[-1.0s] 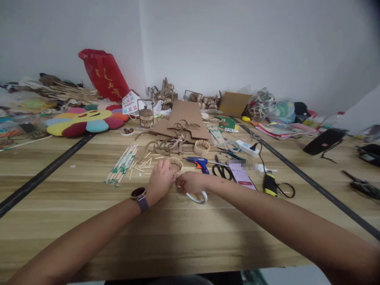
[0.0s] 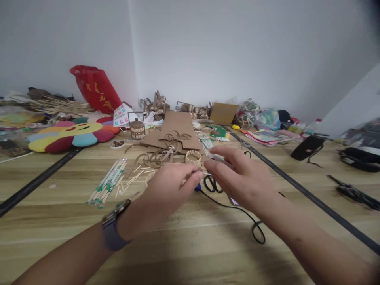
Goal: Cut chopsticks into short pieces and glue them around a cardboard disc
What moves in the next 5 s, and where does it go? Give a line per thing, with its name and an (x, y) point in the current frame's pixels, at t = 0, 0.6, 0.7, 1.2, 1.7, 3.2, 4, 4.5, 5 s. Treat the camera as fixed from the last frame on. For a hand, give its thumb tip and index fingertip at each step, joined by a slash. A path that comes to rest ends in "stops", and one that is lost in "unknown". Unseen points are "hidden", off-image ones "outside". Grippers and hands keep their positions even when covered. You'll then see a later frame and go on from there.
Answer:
white tape roll: (217, 158) (183, 191) (186, 198) (188, 203) (198, 206) (191, 215) (187, 206) (184, 196) (183, 199)
black scissors: (213, 184) (213, 184) (213, 184) (213, 184) (213, 184) (213, 184) (213, 184) (210, 183) (233, 243)
cardboard strip with white tape backing: (201, 165) (166, 205) (166, 208) (168, 210) (169, 219) hidden (162, 231) (173, 218) (182, 212)
left hand: (199, 172)/(198, 184) (167, 198)/(164, 221) (165, 201)/(162, 221) (167, 202)/(166, 219) (170, 204)/(165, 220) unknown
right hand: (212, 167)/(203, 164) (178, 206)/(174, 200) (178, 212)/(175, 204) (182, 217)/(176, 214) (187, 223)/(178, 218) (187, 244)/(177, 235) (192, 225)/(193, 228) (215, 188)/(214, 183) (225, 252)/(217, 227)

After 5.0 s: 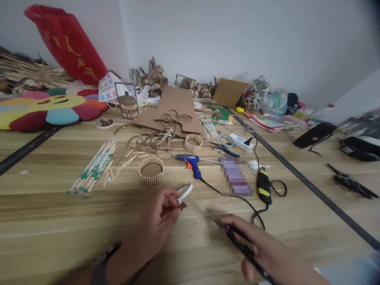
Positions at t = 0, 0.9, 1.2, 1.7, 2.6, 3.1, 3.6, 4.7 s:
white tape roll: (184, 193) (186, 196) (187, 197) (187, 199) (187, 199) (187, 199) (195, 201) (209, 159)
black scissors: (239, 241) (214, 239) (213, 237) (225, 222) (238, 228) stops
cardboard strip with white tape backing: (181, 207) (181, 210) (181, 211) (184, 213) (184, 214) (184, 219) (183, 217) (157, 236)
left hand: (180, 208)/(179, 198) (182, 212)/(171, 218) (182, 213)/(170, 219) (183, 213)/(177, 221) (181, 219)/(179, 229) (185, 219)/(180, 229) (184, 215)/(175, 226) (181, 209)/(177, 201)
right hand: (227, 247)/(220, 221) (193, 257)/(210, 242) (195, 247)/(206, 240) (233, 223)/(213, 206) (186, 199)/(186, 199) (218, 176)/(213, 178) (201, 202)/(197, 205) (174, 207)/(172, 206)

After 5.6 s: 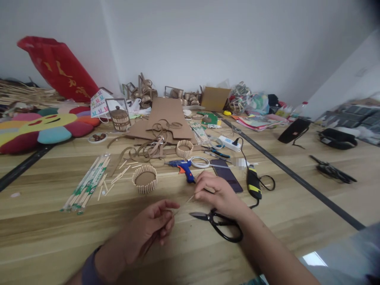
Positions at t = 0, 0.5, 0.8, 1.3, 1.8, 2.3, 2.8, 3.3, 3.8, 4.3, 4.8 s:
black scissors: (221, 223) (221, 223) (221, 223) (221, 223) (221, 224) (183, 201) (181, 203) stops
cardboard strip with white tape backing: (181, 206) (211, 152) (183, 173) (179, 189) (167, 165) (151, 151) (154, 154) (155, 157) (154, 157) (154, 157) (160, 164)
left hand: (178, 214)/(179, 211) (153, 196)/(157, 194) (180, 214)/(183, 200) (186, 220)/(185, 206) (177, 196)/(177, 182) (165, 178)/(163, 163) (167, 182)/(166, 167) (167, 184)/(167, 168) (166, 185)/(166, 169) (165, 186)/(165, 169) (162, 176)/(160, 174)
right hand: (192, 195)/(196, 198) (228, 167)/(231, 173) (190, 207)/(193, 212) (183, 231)/(185, 228) (227, 228)/(210, 209) (172, 199)/(168, 190) (174, 206)/(166, 199) (175, 208)/(166, 202) (174, 211)/(166, 205) stops

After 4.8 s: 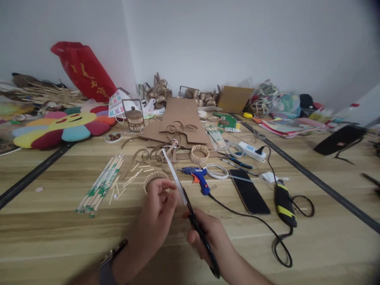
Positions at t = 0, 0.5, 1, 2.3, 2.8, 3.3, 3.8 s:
black scissors: (200, 233) (199, 239) (201, 241) (200, 245) (202, 248) stops
cardboard strip with white tape backing: (174, 175) (171, 177) (170, 176) (169, 178) (172, 180) (176, 186) (176, 194)
left hand: (176, 190)/(173, 186) (179, 193)/(176, 208) (181, 196)/(178, 213) (177, 195)/(174, 211) (181, 201)/(179, 216) (184, 204)/(181, 220) (178, 194)/(176, 208)
right hand: (186, 235)/(181, 223) (185, 246)/(176, 223) (190, 250)/(176, 226) (184, 252)/(177, 229) (189, 253)/(173, 218) (192, 251)/(172, 221) (191, 254)/(179, 233)

